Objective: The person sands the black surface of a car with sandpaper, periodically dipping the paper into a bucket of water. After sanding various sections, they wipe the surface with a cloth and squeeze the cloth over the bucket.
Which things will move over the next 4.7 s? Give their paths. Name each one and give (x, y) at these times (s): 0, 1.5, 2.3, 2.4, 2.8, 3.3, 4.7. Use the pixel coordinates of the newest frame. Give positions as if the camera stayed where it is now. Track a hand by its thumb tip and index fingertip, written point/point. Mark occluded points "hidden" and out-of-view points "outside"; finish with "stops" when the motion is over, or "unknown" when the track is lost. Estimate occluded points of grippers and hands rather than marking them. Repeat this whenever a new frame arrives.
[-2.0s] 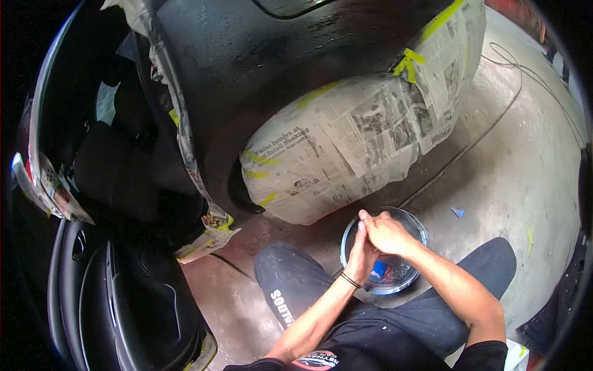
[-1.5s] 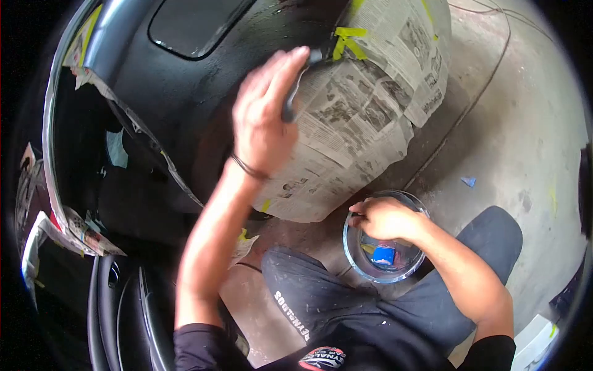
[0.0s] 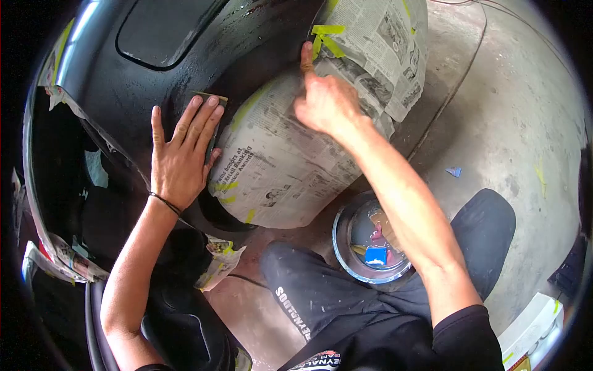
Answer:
dark gray folded sandpaper: (209, 119) (256, 25) (118, 86) (123, 89) (112, 102) (143, 153) (236, 243)
left hand: (216, 147)/(219, 107) (294, 30)/outside (146, 74)/(116, 57) (157, 79)/(127, 59) (140, 87)/(112, 72) (166, 144)/(134, 126) (215, 243)/(229, 242)
right hand: (309, 99)/(312, 50) (394, 161)/(387, 146) (376, 179)/(370, 161) (374, 174)/(369, 157) (367, 185)/(361, 166) (378, 203)/(370, 185) (354, 191)/(367, 185)

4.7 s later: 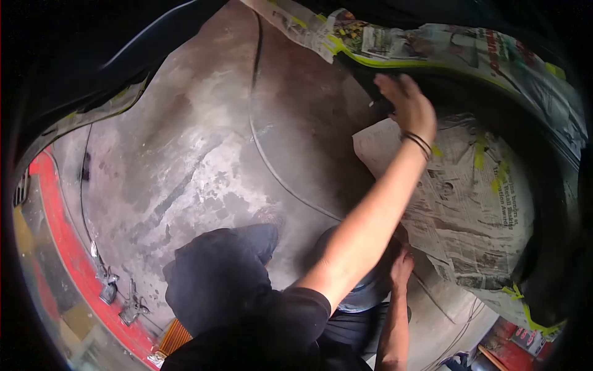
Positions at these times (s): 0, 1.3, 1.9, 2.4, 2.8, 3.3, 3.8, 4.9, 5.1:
dark gray folded sandpaper: (387, 100) (518, 170) (536, 275) (531, 292) (531, 287) (547, 215) (434, 244) (575, 256) (569, 263)
left hand: (402, 71)/(378, 75) (520, 188)/(540, 150) (520, 277)/(530, 289) (515, 290)/(520, 300) (515, 287)/(524, 298) (524, 224)/(548, 237) (436, 242)/(434, 236) (382, 245)/(397, 227) (383, 245)/(397, 228)
right hand: (405, 244)/(402, 247) (410, 247)/(403, 248) (412, 250)/(401, 251) (410, 250)/(398, 252) (411, 249)/(401, 251) (411, 247)/(401, 251) (444, 257)/(438, 236) unknown

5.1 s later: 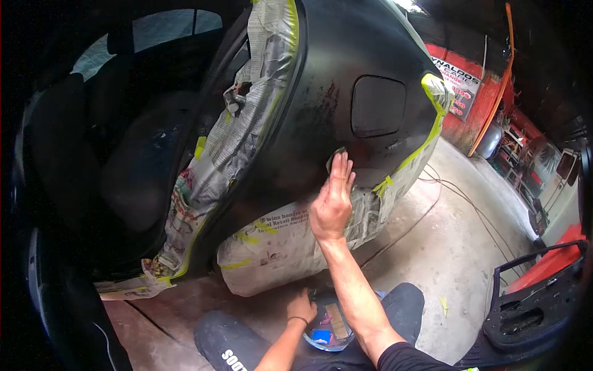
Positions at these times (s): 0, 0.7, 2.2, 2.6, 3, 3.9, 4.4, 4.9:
dark gray folded sandpaper: (336, 162) (325, 90) (335, 122) (317, 138) (312, 156) (338, 152) (254, 202) (244, 220)
left hand: (313, 303)/(305, 289) (312, 302)/(304, 290) outside outside/(335, 368) outside/(333, 366) (285, 330)/(279, 329) stops
right hand: (332, 181)/(339, 153) (319, 106)/(310, 73) (344, 143)/(338, 108) (314, 147)/(304, 115) (327, 172)/(311, 143) (346, 172)/(331, 142) (269, 209)/(247, 192) (253, 227)/(233, 218)

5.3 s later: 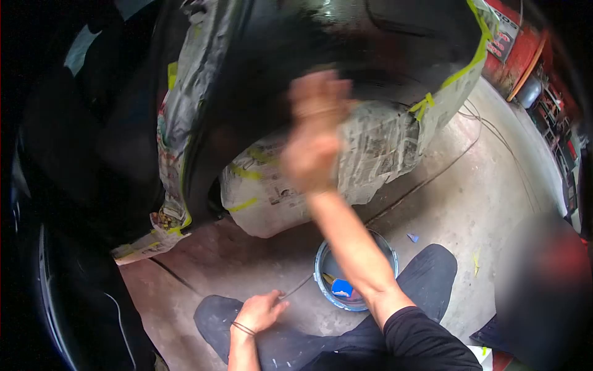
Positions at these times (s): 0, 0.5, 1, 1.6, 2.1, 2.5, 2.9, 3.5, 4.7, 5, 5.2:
dark gray folded sandpaper: (318, 95) (280, 114) (298, 94) (384, 97) (390, 94) (280, 115) (207, 178) (332, 66) (353, 256) (353, 275) (356, 271)
left hand: (287, 303)/(281, 295) (303, 284)/(296, 275) (304, 279)/(299, 269) (307, 281)/(300, 274) (308, 285)/(301, 274) (310, 283)/(305, 273) (324, 284)/(320, 277) (301, 265)/(299, 257) (342, 249)/(339, 220) (329, 264)/(319, 235) (326, 263)/(317, 234)
right hand: (305, 123)/(300, 85) (300, 126)/(293, 89) (310, 115)/(293, 78) (379, 117)/(381, 82) (370, 118)/(371, 78) (298, 127)/(265, 110) (218, 192)/(190, 181) (329, 93)/(315, 53) (355, 267)/(362, 241) (350, 283)/(353, 267) (351, 278)/(355, 269)

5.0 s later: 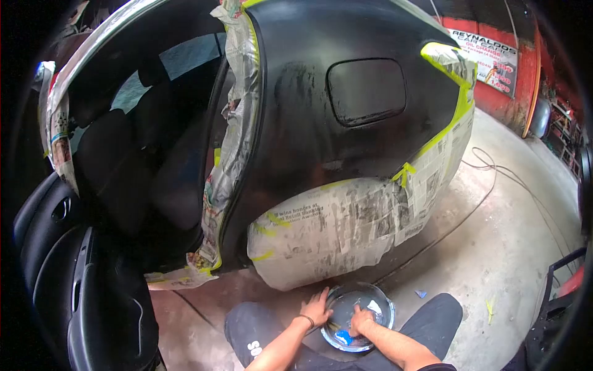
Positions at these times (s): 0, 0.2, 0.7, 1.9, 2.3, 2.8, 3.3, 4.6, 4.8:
dark gray folded sandpaper: (356, 325) (356, 319) (357, 299) (315, 144) (316, 131) (311, 83) (305, 82) (271, 86) (279, 134)
left hand: (332, 311)/(326, 287) (331, 312)/(325, 287) (347, 300)/(351, 293) (335, 297)/(328, 290) stops
right hand: (352, 331)/(357, 318) (352, 325)/(358, 319) (359, 301)/(352, 295) (307, 158)/(317, 123) (309, 149)/(320, 116) (299, 100)/(317, 69) (303, 89)/(321, 58) (255, 108)/(266, 72) (264, 148)/(271, 113)

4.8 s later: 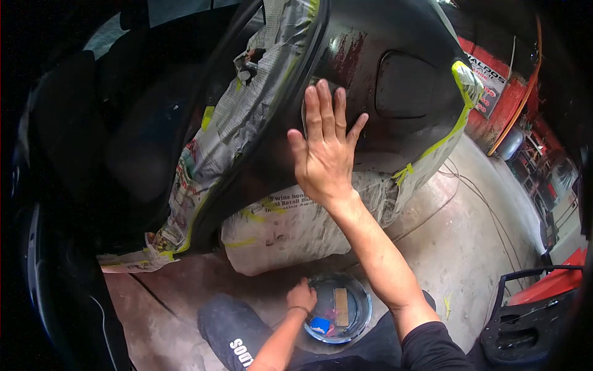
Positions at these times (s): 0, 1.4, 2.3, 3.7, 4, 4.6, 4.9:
dark gray folded sandpaper: (322, 107) (293, 146) (406, 153) (406, 183) (325, 298) (328, 282) (318, 285)
left hand: (312, 289)/(305, 281) (313, 291)/(305, 283) (316, 293)/(305, 282) (318, 284)/(307, 281) (312, 279)/(307, 280) (319, 284)/(317, 287) (306, 276)/(324, 275)
right hand: (295, 119)/(318, 78) (269, 161)/(286, 117) (383, 155)/(401, 133) (398, 190)/(398, 176) (320, 307)/(320, 292) (332, 295)/(333, 284) (345, 300)/(336, 280)

